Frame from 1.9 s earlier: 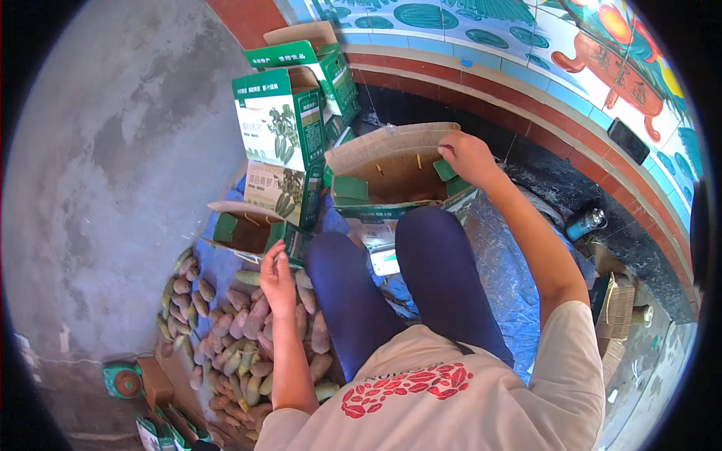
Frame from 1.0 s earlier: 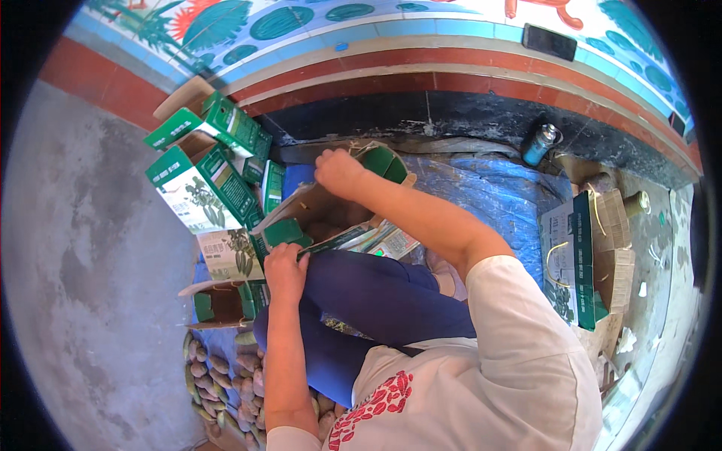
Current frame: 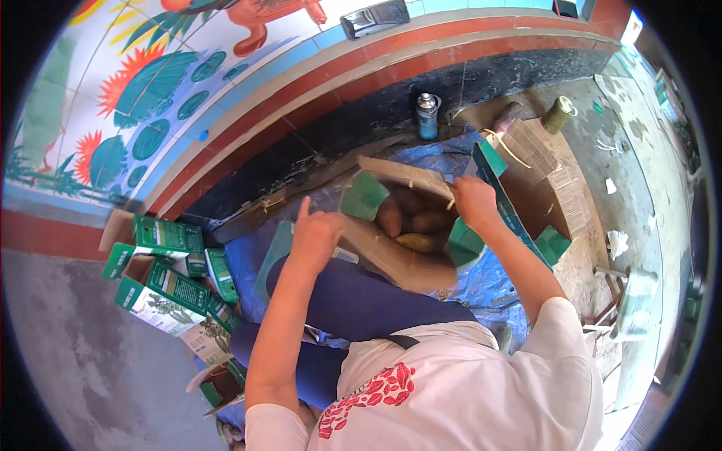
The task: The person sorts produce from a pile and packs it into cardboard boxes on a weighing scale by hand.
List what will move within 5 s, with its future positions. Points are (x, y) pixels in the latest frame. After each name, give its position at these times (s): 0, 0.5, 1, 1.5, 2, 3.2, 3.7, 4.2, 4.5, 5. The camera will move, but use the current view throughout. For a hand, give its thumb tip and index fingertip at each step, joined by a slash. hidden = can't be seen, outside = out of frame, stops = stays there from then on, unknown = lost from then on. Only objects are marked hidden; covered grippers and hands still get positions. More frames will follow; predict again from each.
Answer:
green cardboard box filled with produce: (408, 223) (440, 200) (440, 200) (440, 200) (440, 200) (440, 200) (438, 204) (449, 200) (497, 194) (537, 205)
green and white carton with yellow handles: (528, 197) (536, 197) (537, 199) (512, 113) (183, 256) (232, 276) (245, 263) (246, 260) (246, 265) (240, 281)
left hand: (339, 231)/(338, 229) (256, 256)/(254, 250) (247, 284)/(249, 280) (241, 293)/(243, 288) (231, 316)/(229, 311) (247, 324)/(227, 318) (248, 320)/(232, 316) (252, 307)/(241, 303) (252, 306)/(241, 303) (253, 303)/(243, 298)
right hand: (460, 192)/(459, 190) (501, 179)/(507, 167) (517, 178)/(525, 177) (559, 105)/(564, 102) (227, 128)/(232, 109) (248, 285)/(239, 277) (441, 134)/(448, 126) (459, 138)/(462, 138) (535, 148)/(541, 147) (600, 189)/(603, 184)

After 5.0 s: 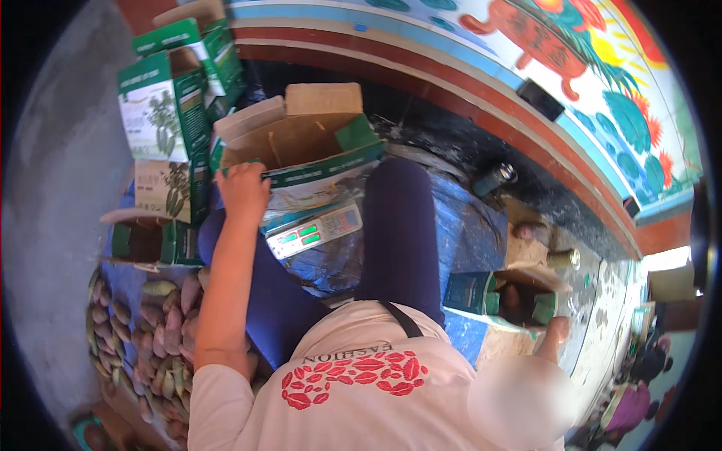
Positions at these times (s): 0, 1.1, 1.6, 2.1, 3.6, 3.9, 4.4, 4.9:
green cardboard box filled with produce: (508, 298) (456, 284) stops
green and white carton with yellow handles: (299, 152) (281, 153) (285, 157) (285, 155) (289, 156) (289, 155) (283, 162) (285, 161)
long pinkish-brown radish: hidden (227, 326) (227, 326) (227, 326) (247, 331) (255, 330) (248, 332) (266, 328)
left hand: (268, 183)/(264, 171) (279, 187)/(278, 188) (284, 197)/(278, 194) (298, 189)/(284, 184) (263, 325)/(253, 322) (292, 347)/(283, 344) (254, 335)/(235, 335) (268, 334)/(253, 339)
right hand: (562, 320)/(565, 319) (325, 166)/(314, 151) (320, 183)/(318, 176) (320, 186)/(319, 181) (325, 180)/(321, 176) (317, 178)/(312, 175) (324, 175)/(317, 170) (326, 172)/(317, 168)

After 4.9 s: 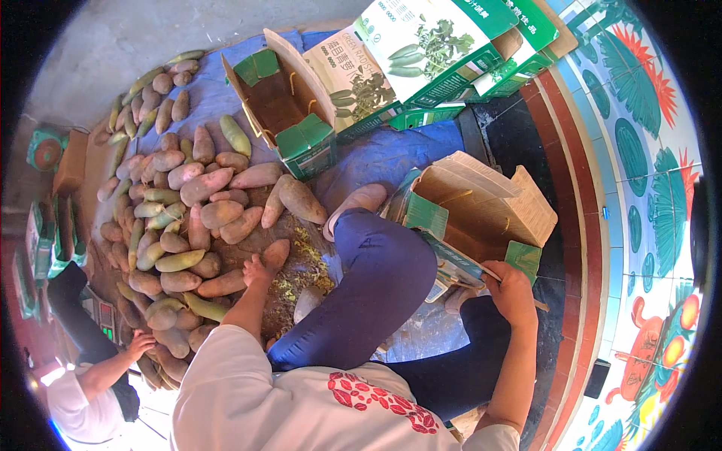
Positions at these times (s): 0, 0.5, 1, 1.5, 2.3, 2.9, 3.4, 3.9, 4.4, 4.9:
long pinkish-brown radish: (273, 257) (281, 259) (279, 267) (278, 275) (273, 238) (270, 201) (318, 139) (438, 179) (446, 210) hidden
left hand: (273, 272)/(257, 259) (292, 282)/(267, 269) (293, 280)/(279, 273) (288, 284)/(278, 280) (278, 258)/(272, 255) (275, 221)/(261, 211) (323, 176)/(304, 145) (461, 207)/(454, 168) (464, 241)/(467, 205) (472, 253)/(467, 226)
right hand: (489, 279)/(488, 268) (489, 278)/(489, 267) (487, 275)/(488, 266) (479, 277)/(480, 270) (475, 277)/(476, 270) (480, 271)/(474, 264) (482, 268)/(479, 262) (482, 268)/(479, 261) (481, 268)/(479, 261) (490, 262)/(489, 258)

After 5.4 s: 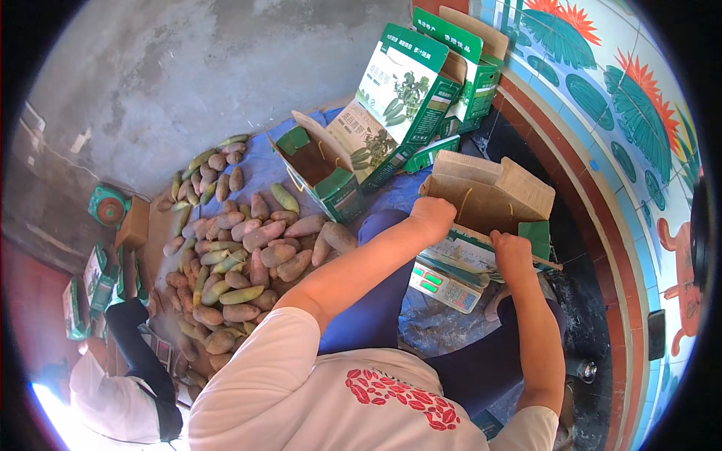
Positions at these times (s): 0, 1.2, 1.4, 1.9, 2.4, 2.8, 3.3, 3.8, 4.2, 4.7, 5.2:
long green radish: (258, 331) (258, 331) (260, 333) (261, 334) (294, 299) (314, 235) (401, 181) (477, 210) hidden hidden hidden
left hand: (442, 223)/(444, 222) (305, 318)/(302, 312) (296, 343)/(293, 331) (288, 349)/(290, 336) (307, 309)/(295, 290) (312, 244)/(295, 234) (382, 177)/(371, 168) (482, 199)/(473, 190) (421, 181)/(427, 184) (315, 271)/(311, 272) (302, 316)/(297, 306)
right hand: (502, 245)/(500, 242) (497, 250)/(499, 242) (498, 248)/(500, 239) (499, 245)/(502, 238) (497, 247)/(500, 240) (493, 252)/(497, 243) stops

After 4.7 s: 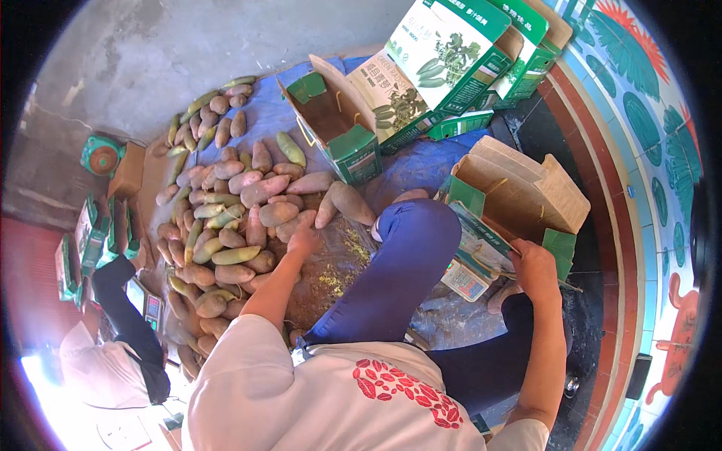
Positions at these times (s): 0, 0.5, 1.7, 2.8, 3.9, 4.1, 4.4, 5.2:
plump brown radish: (279, 213) (279, 213) (284, 217) (322, 241) (508, 217) hidden hidden hidden
left hand: (318, 234)/(313, 234) (300, 279)/(295, 267) (284, 226)/(285, 211) (336, 246)/(317, 231) (505, 216)/(502, 186) (500, 211)/(498, 202) (458, 168)/(459, 166) (355, 222)/(354, 215)
right hand: (516, 256)/(517, 250) (518, 255)/(520, 247) (524, 251)/(528, 240) (518, 254)/(522, 245) (506, 252)/(513, 248) (507, 250)/(512, 247) (504, 244)/(502, 241) (496, 242)/(495, 241)

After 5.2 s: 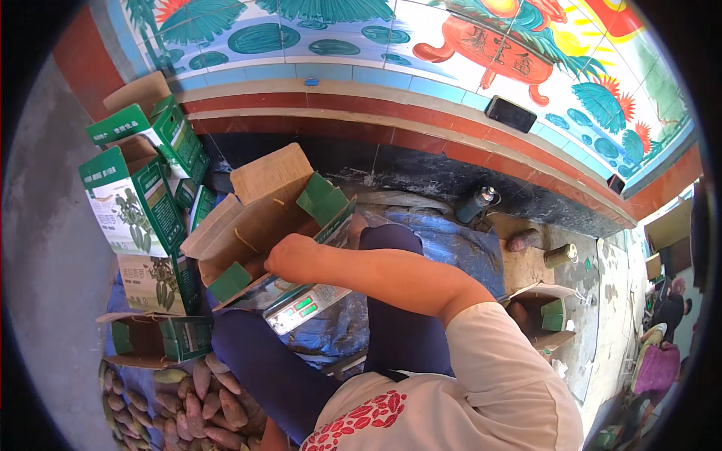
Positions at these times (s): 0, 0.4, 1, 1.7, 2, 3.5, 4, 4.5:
green and white carton with yellow handles: (271, 231) (271, 230) (271, 234) (270, 231) (273, 228) (277, 229) (264, 236) (259, 244)
left hand: (246, 363)/(242, 360) (257, 366)/(252, 364) (267, 372)/(261, 372) (242, 378)/(236, 382) (224, 380)/(217, 384) (202, 354)/(196, 351) (287, 428)/(282, 428) (293, 426)/(279, 427)
right hand: (285, 271)/(285, 269) (290, 274)/(289, 272) (293, 275)/(291, 271) (288, 273)/(288, 271) (283, 273)/(283, 271) (283, 274)/(284, 272) (294, 266)/(297, 260) (295, 258)/(291, 251)

